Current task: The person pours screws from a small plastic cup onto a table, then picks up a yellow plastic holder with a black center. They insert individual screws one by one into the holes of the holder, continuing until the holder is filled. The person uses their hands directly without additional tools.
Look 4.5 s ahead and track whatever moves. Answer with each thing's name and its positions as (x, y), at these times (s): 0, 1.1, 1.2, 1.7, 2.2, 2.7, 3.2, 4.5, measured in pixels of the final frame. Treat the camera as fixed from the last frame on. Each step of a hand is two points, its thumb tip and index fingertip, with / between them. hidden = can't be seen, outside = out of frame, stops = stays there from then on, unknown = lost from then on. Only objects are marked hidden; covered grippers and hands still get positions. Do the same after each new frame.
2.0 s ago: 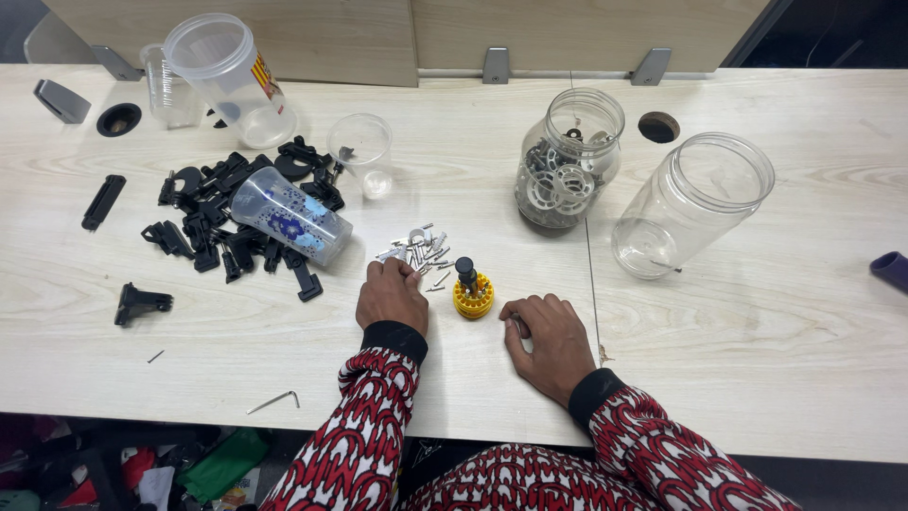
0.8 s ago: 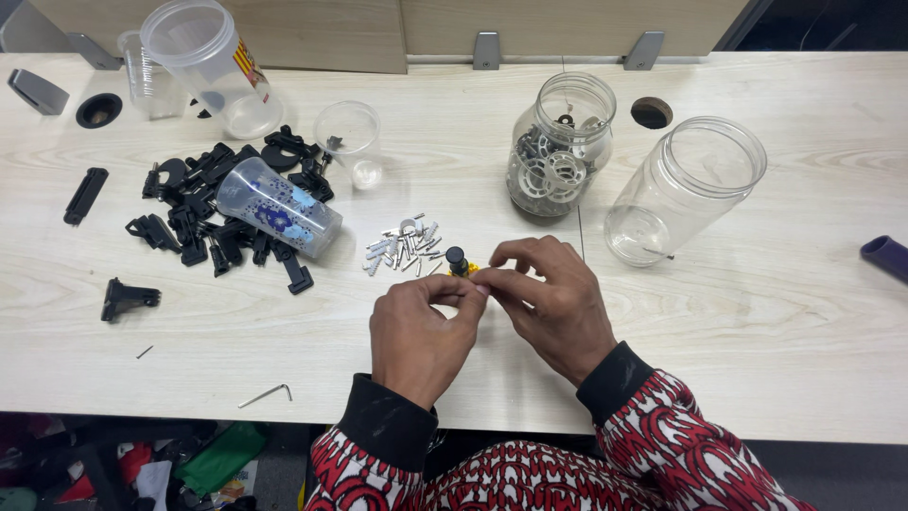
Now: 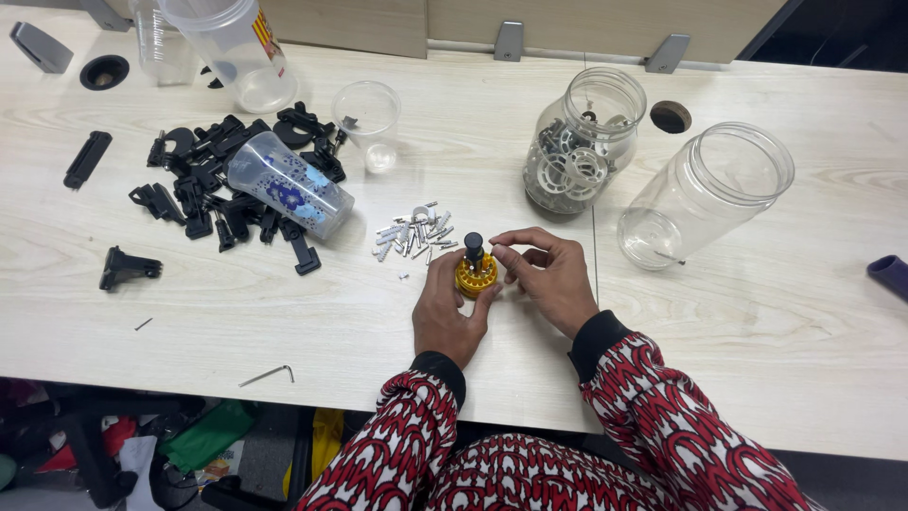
small metal screwdriver bit: hidden hidden hidden hidden hidden hidden (490, 230) (476, 245)
left hand: (498, 291)/(467, 254) (453, 299)/(443, 240) (444, 300)/(432, 237) (476, 291)/(434, 233) (478, 278)/(445, 240) stops
right hand: (497, 255)/(492, 244) (490, 235)/(482, 222) (479, 238)/(466, 216) (463, 244)/(456, 229) (469, 238)/(471, 225) (470, 234)/(472, 229) (502, 235)/(491, 229) (485, 252)/(479, 245)

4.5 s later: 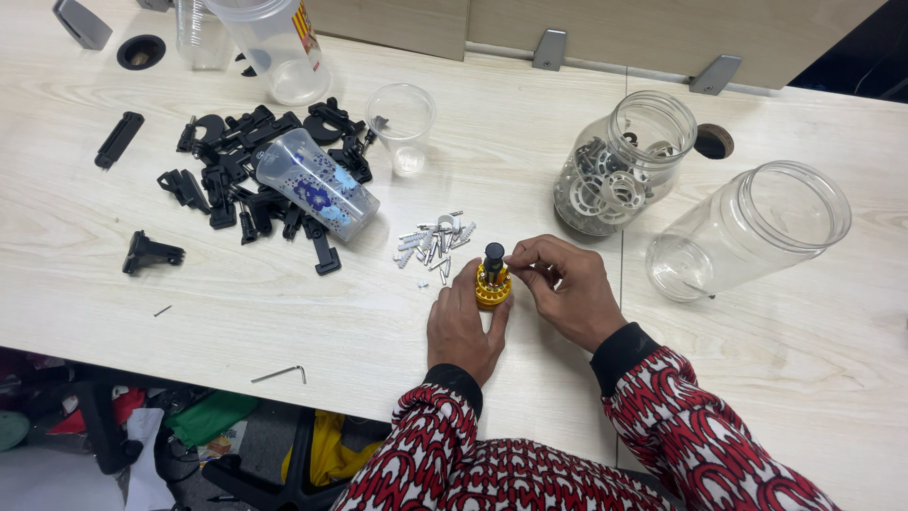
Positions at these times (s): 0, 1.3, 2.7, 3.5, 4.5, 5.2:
small metal screwdriver bit: (508, 265) (526, 255) (513, 263) hidden hidden hidden
small metal screwdriver bit: hidden hidden hidden hidden (460, 246) (505, 257)
left hand: (509, 300)/(477, 259) (507, 301)/(476, 258) (490, 302)/(476, 247) (493, 301)/(476, 249) (483, 292)/(465, 249) (488, 294)/(468, 252)
right hand: (517, 274)/(511, 266) (529, 261)/(530, 250) (521, 269)/(517, 258) (539, 261)/(531, 250) (469, 246)/(472, 241) (512, 260)/(517, 234)

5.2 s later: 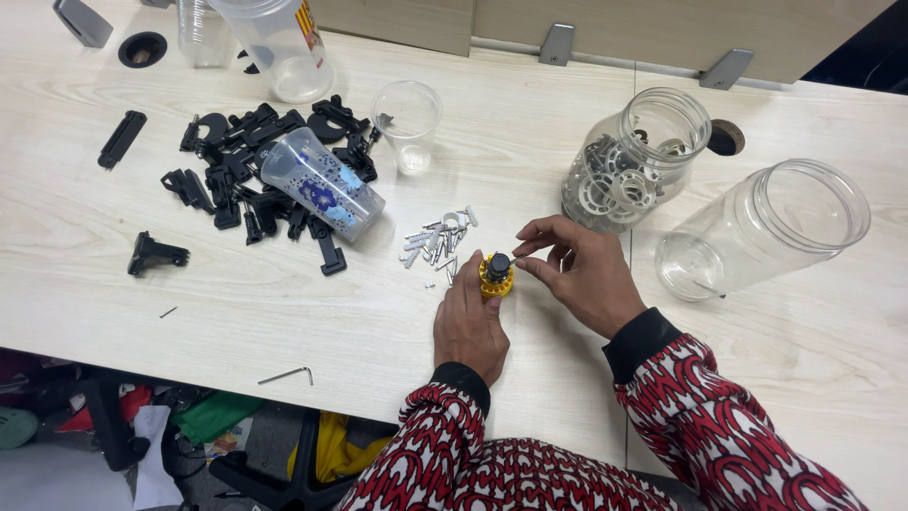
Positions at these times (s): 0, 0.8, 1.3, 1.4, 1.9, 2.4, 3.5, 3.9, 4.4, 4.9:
right hand: (520, 263)/(525, 236) (528, 252)/(534, 213) (518, 262)/(517, 235) (521, 260)/(517, 248) (516, 258)/(513, 253) (524, 260)/(519, 260) (530, 254)/(523, 243) (509, 237)/(496, 221) (481, 245)/(471, 234) (472, 231)/(474, 216)

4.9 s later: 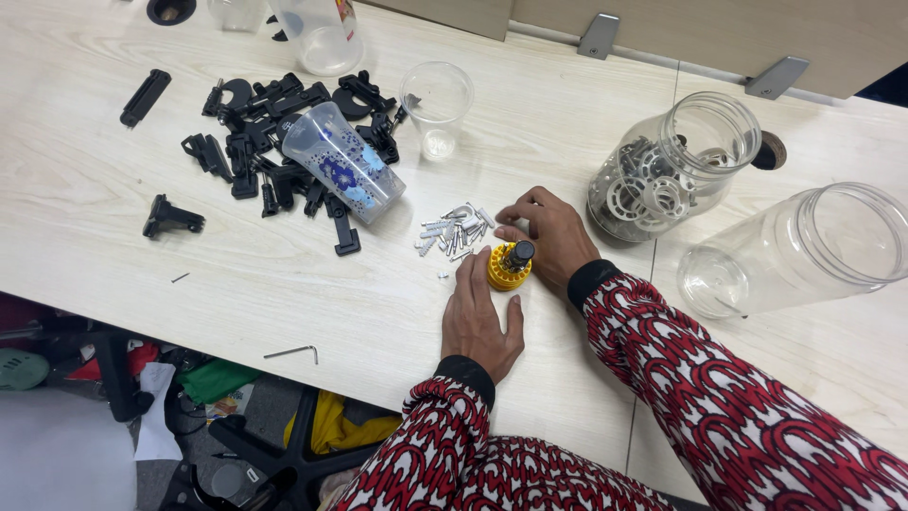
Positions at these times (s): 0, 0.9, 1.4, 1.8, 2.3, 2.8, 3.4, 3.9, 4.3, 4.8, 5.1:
left hand: (511, 300)/(482, 249) (497, 282)/(486, 231) (509, 281)/(479, 232) (516, 282)/(486, 239) (501, 284)/(487, 238) (506, 285)/(490, 240) (527, 289)/(498, 244) (525, 288)/(495, 243) (526, 289)/(495, 246) (517, 290)/(494, 242) (515, 288)/(493, 241)
right hand: (495, 232)/(498, 215) (511, 239)/(508, 228) (515, 241)/(507, 223) (517, 246)/(516, 238) (535, 256)/(530, 245) (550, 273)/(545, 269) (540, 253)/(538, 245) (538, 252)/(535, 245) (534, 254)/(534, 244) stops

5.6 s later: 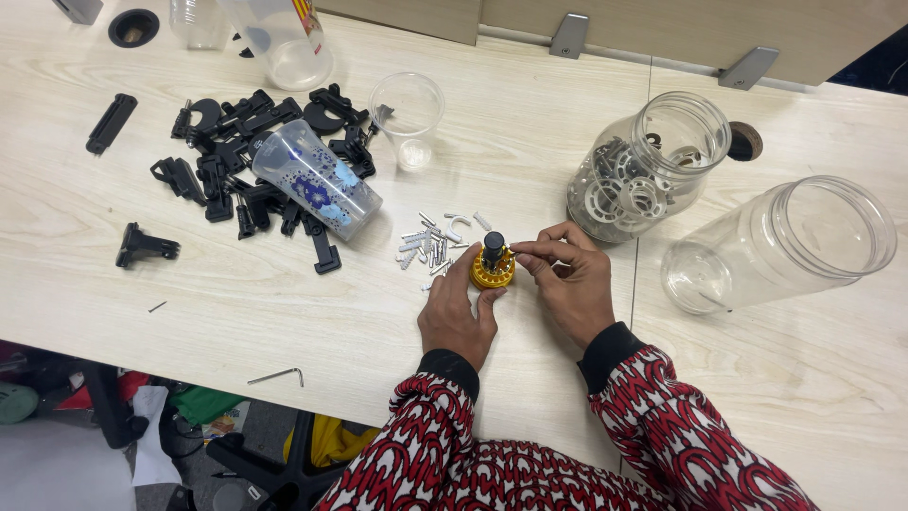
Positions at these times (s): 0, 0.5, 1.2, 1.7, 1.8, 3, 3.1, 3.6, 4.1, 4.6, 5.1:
left hand: (500, 290)/(474, 244) (500, 291)/(475, 245) (500, 291)/(477, 246) (496, 293)/(477, 243) (487, 296)/(480, 243) stops
right hand: (520, 259)/(513, 245) (517, 258)/(515, 246) (525, 259)/(519, 245) (522, 259)/(520, 250) (530, 256)/(529, 251) (521, 269)/(517, 259) (524, 267)/(522, 258) (519, 275)/(547, 263) (526, 272)/(561, 268) (523, 273)/(553, 274) (520, 270)/(555, 250)

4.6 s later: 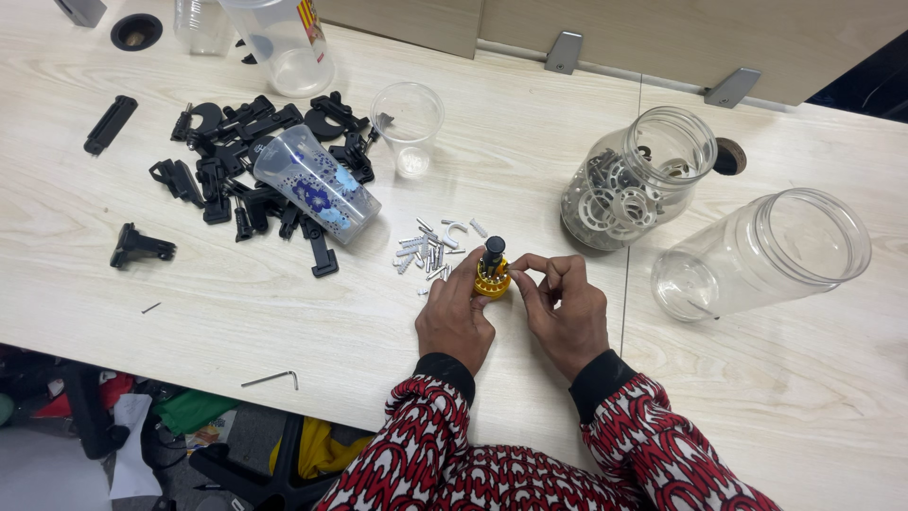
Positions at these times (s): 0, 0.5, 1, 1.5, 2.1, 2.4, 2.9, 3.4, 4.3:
small metal screwdriver bit: hidden hidden hidden hidden (544, 271) (554, 341) (525, 335) (535, 314) (513, 259)
left hand: (476, 306)/(479, 248) (479, 304)/(479, 248) (479, 306)/(478, 250) (476, 305)/(472, 244) (498, 308)/(464, 251) (495, 317)/(472, 312) (518, 333)/(522, 335) (521, 324)/(504, 311) (501, 294)/(475, 260)
right hand: (519, 277)/(549, 279) (516, 274)/(551, 254) (529, 272)/(543, 262) (502, 250)/(511, 246) (555, 275)/(559, 272) (565, 340)/(569, 337) (540, 341)/(539, 333) (549, 318)/(544, 309) (522, 258)/(518, 249)

